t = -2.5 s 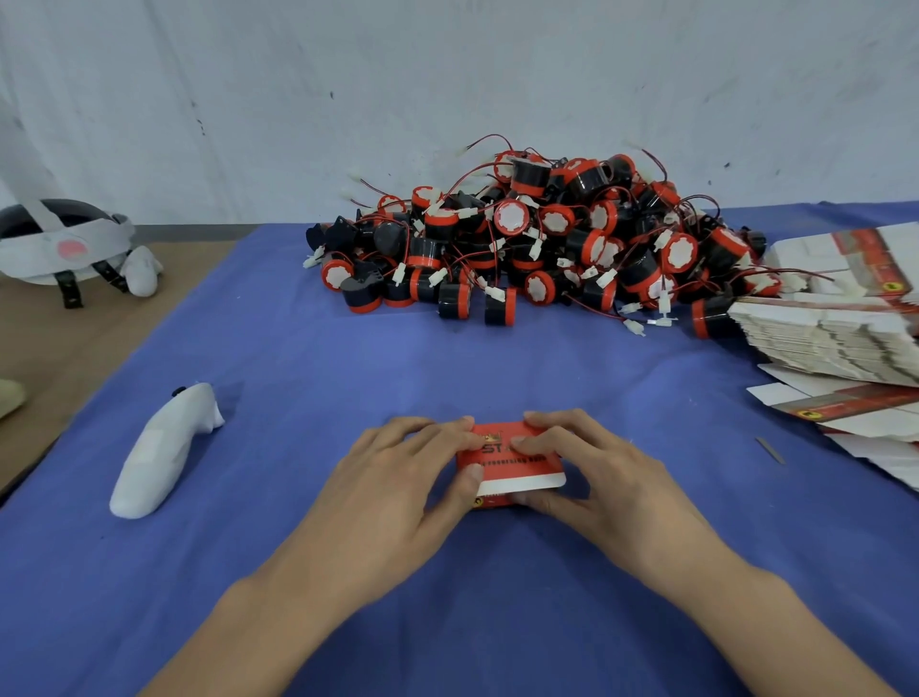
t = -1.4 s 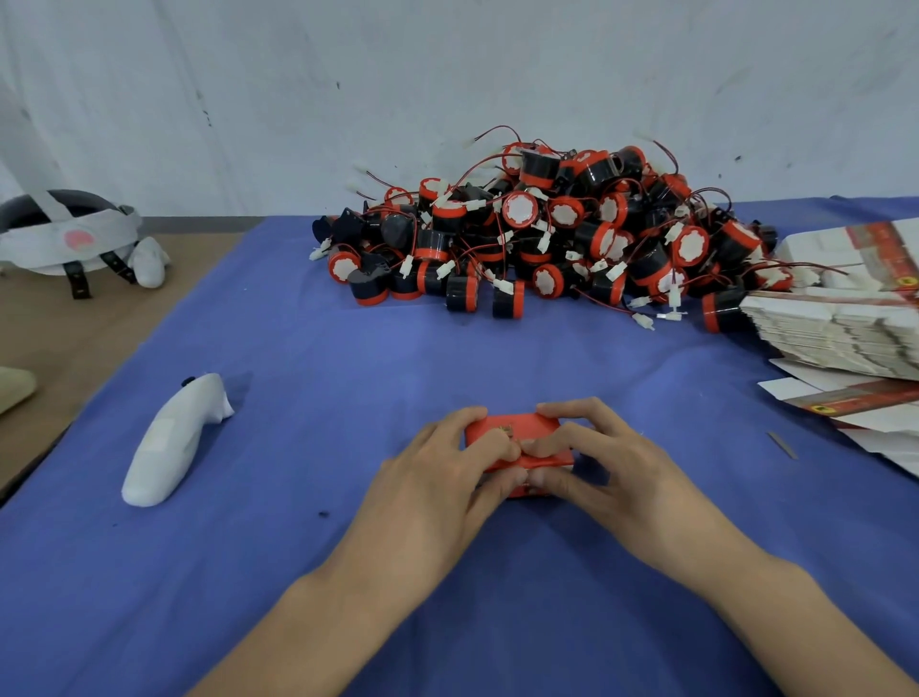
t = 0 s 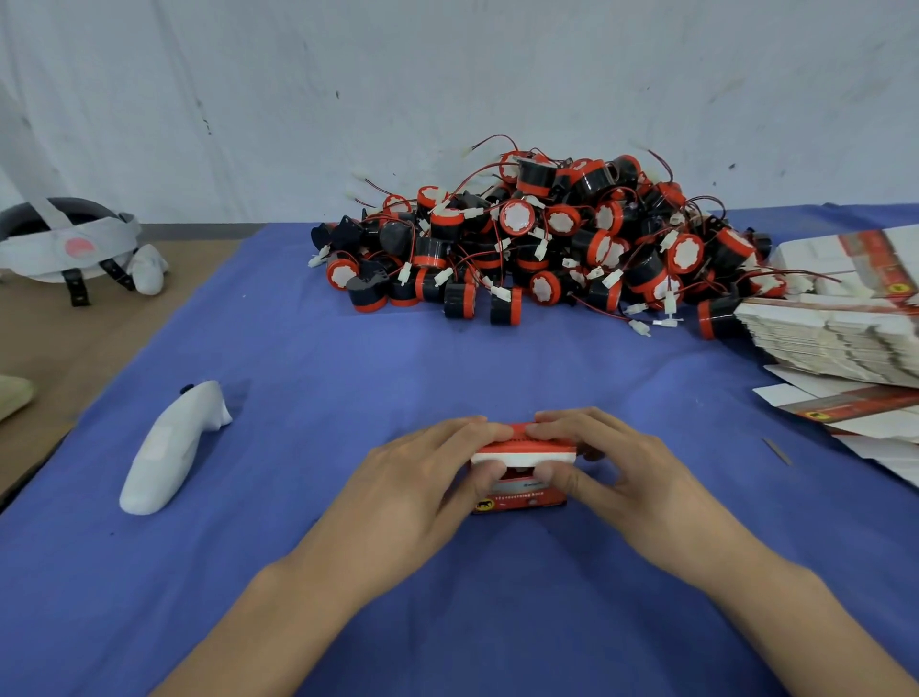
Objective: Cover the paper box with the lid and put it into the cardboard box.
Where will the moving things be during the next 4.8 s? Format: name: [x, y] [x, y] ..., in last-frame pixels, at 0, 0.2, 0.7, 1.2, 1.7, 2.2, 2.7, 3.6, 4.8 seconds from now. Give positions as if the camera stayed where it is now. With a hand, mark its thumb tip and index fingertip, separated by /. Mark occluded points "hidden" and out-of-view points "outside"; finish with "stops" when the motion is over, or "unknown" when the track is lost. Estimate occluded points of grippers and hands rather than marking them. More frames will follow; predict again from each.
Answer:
left hand: [494, 465]/[507, 429] [491, 466]/[512, 426] [493, 475]/[520, 434] [487, 483]/[520, 440] [491, 485]/[514, 450] [493, 492]/[516, 462] [516, 498]/[522, 492] [527, 483]/[508, 466] [487, 481]/[489, 459]
right hand: [544, 467]/[524, 436] [543, 466]/[524, 435] [552, 466]/[523, 442] [562, 472]/[522, 445] [561, 487]/[519, 448] [556, 489]/[523, 467] [536, 489]/[556, 493] [535, 485]/[553, 477] [552, 481]/[548, 476]

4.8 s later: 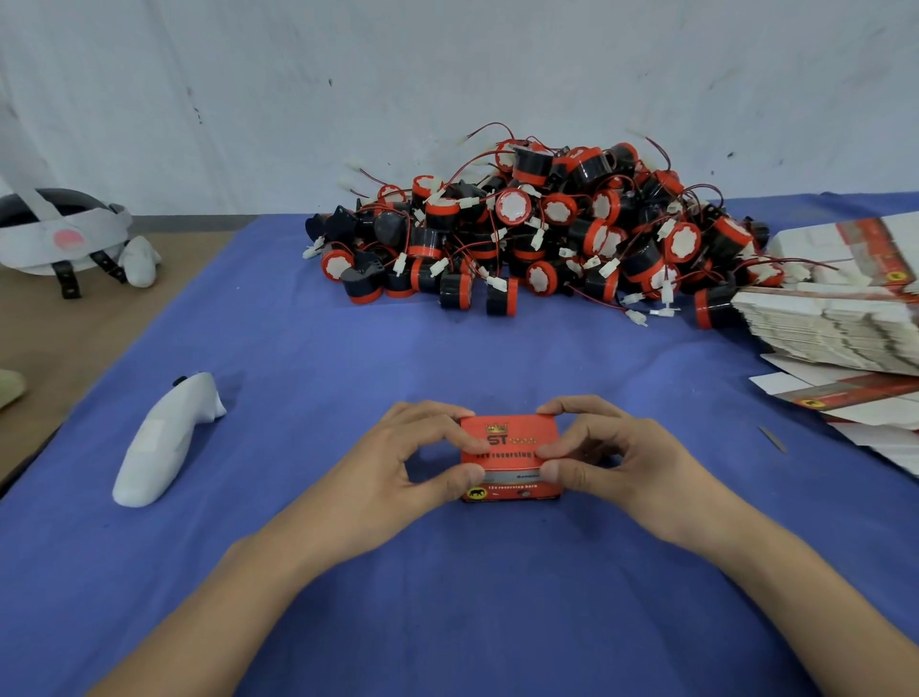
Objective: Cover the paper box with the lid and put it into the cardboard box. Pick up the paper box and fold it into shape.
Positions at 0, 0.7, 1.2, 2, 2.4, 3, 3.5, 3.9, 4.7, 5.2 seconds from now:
assembled red paper box: [510, 457] [521, 451] [733, 447] hidden hidden hidden hidden hidden hidden hidden
red and white foldable paper box: [849, 392] [849, 392] [849, 392] [849, 392] [849, 392] [849, 392] [868, 396] [878, 390] [777, 322] [529, 417]
left hand: [482, 470]/[484, 449] [499, 472]/[493, 433] [693, 443]/[688, 444] outside [481, 390]/[490, 382] [467, 397]/[485, 399] [471, 405]/[495, 407] [471, 407]/[496, 409] [472, 409]/[498, 412] [485, 398]/[501, 390]
right hand: [547, 470]/[543, 466] [586, 421]/[561, 402] [826, 397]/[778, 383] unknown

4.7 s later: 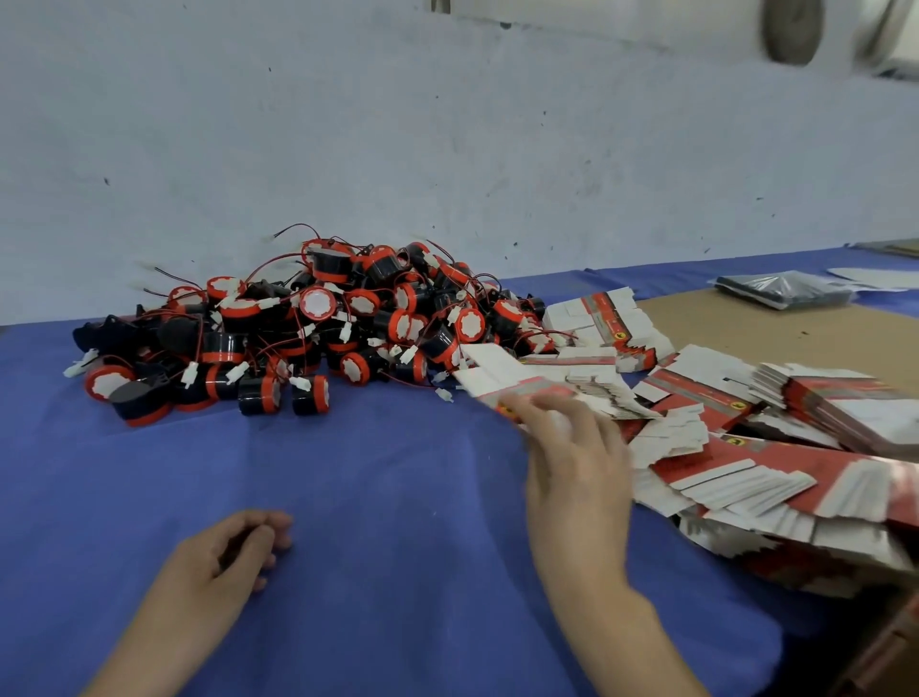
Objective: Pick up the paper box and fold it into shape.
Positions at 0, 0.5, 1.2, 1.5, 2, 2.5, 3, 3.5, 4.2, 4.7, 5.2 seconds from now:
red and white foldable paper box: [528, 391] [331, 524] [341, 503] [384, 493] [507, 462] [384, 448] [309, 485] [306, 495] [341, 492] [323, 507] [299, 484]
flat red and white box blank: hidden [359, 470] [354, 461] [392, 454] [522, 462] [480, 465] stops
left hand: [263, 533]/[291, 531] [273, 519]/[287, 507] [326, 544]/[321, 503] [373, 523]/[378, 509] [499, 489]/[496, 463] [361, 472]/[375, 442] [273, 511]/[285, 481] [279, 512]/[286, 483] [330, 551]/[314, 445] [365, 585]/[325, 446] [346, 538]/[305, 423]
right hand: [541, 449]/[510, 396] [359, 579]/[309, 533] [402, 484]/[405, 440] [435, 448]/[437, 424] [552, 418]/[549, 401] [482, 411]/[477, 391] [385, 448]/[391, 411] [372, 459]/[381, 429] [381, 462]/[378, 447] [356, 472]/[357, 454] [344, 454]/[313, 446]

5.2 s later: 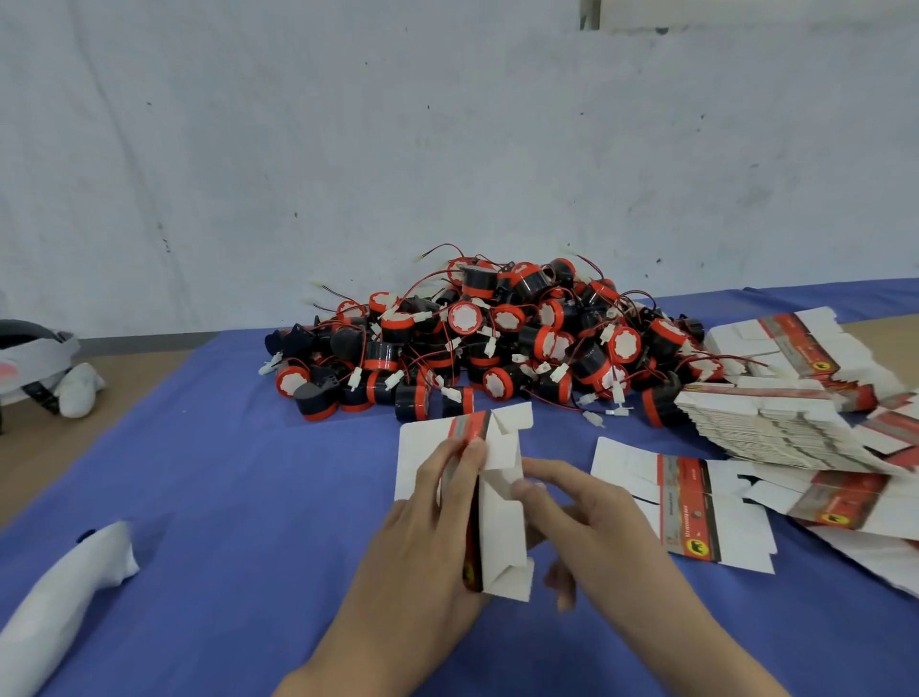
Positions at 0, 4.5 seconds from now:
red and white foldable paper box: [474, 496] [497, 558]
left hand: [521, 562]/[482, 433] [510, 533]/[523, 520]

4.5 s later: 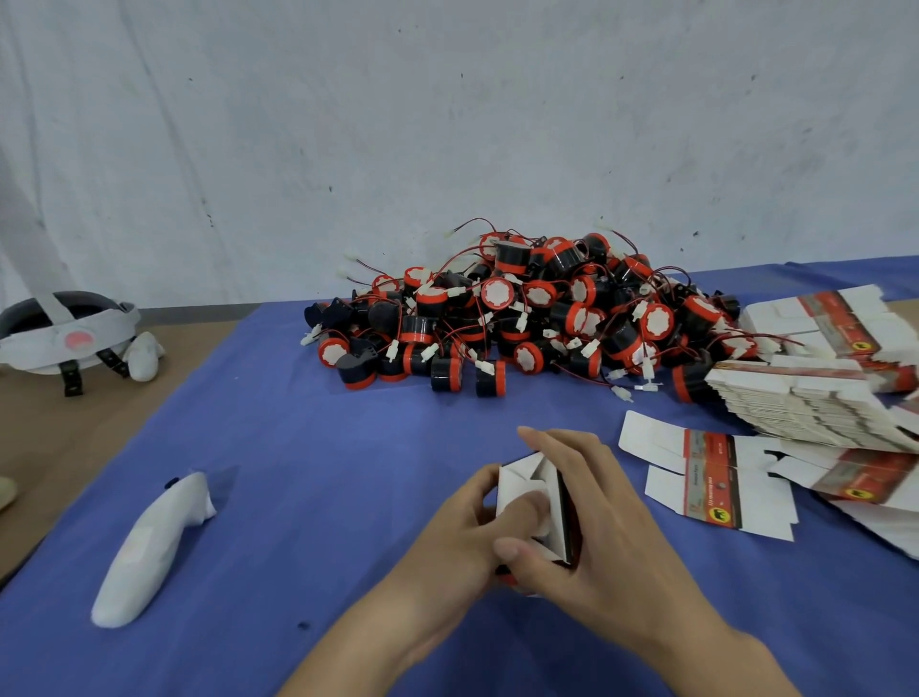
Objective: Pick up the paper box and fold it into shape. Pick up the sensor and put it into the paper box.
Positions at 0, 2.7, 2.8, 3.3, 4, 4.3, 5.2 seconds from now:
red and white foldable paper box: [534, 514] [525, 495] [515, 501] stops
red and black wired sensor: [447, 374] [447, 374] [447, 374] [449, 372] [421, 378] [437, 409] [465, 457]
left hand: [546, 494]/[558, 483] [485, 437]/[495, 410] [437, 405]/[440, 382] [466, 375]/[431, 366] [414, 397]/[431, 394] [471, 424]/[456, 411] [445, 437]/[464, 400]

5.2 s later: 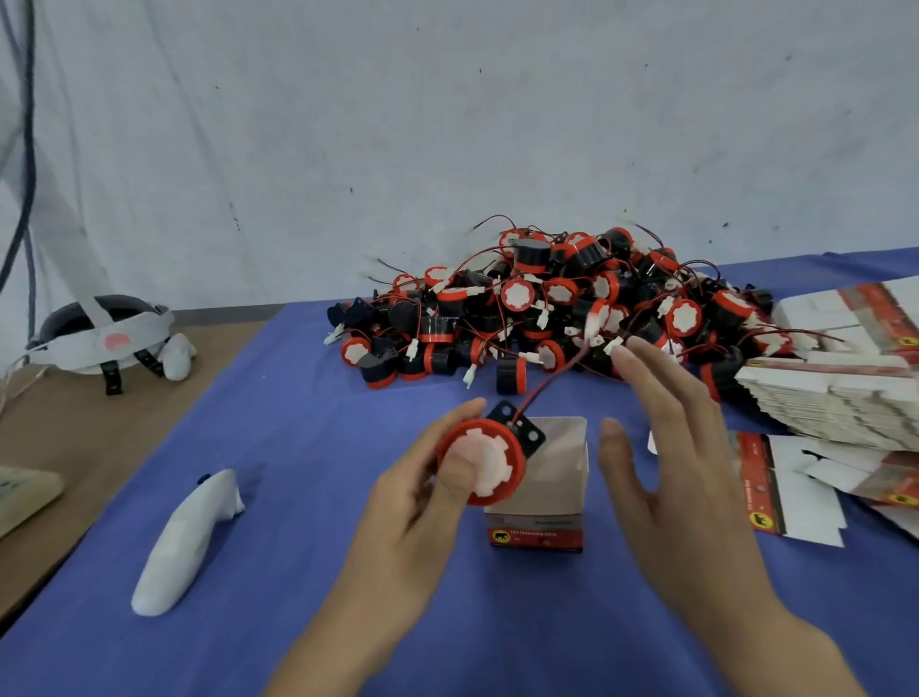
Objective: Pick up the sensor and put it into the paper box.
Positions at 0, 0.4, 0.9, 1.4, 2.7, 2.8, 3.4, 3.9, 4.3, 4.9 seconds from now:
red and black wired sensor: [484, 458] [498, 443] [553, 479] [551, 491] [564, 446] [561, 447] [547, 443] [507, 451] [531, 476] [527, 491]
left hand: [464, 438]/[483, 400] [489, 426]/[491, 420] [467, 442]/[478, 387] [478, 453]/[496, 440] [492, 446]/[520, 453] [491, 447]/[504, 435] [531, 448]/[518, 441] [478, 440]/[482, 459] [512, 462]/[505, 459] [517, 483]/[521, 469]
right hand: [608, 428]/[619, 340] [584, 451]/[572, 421] [538, 503]/[525, 447] [531, 526]/[533, 464] [583, 454]/[584, 403] [578, 455]/[577, 404] [558, 468]/[568, 403] [534, 548]/[578, 411] [529, 532]/[548, 453] [529, 534]/[548, 468]

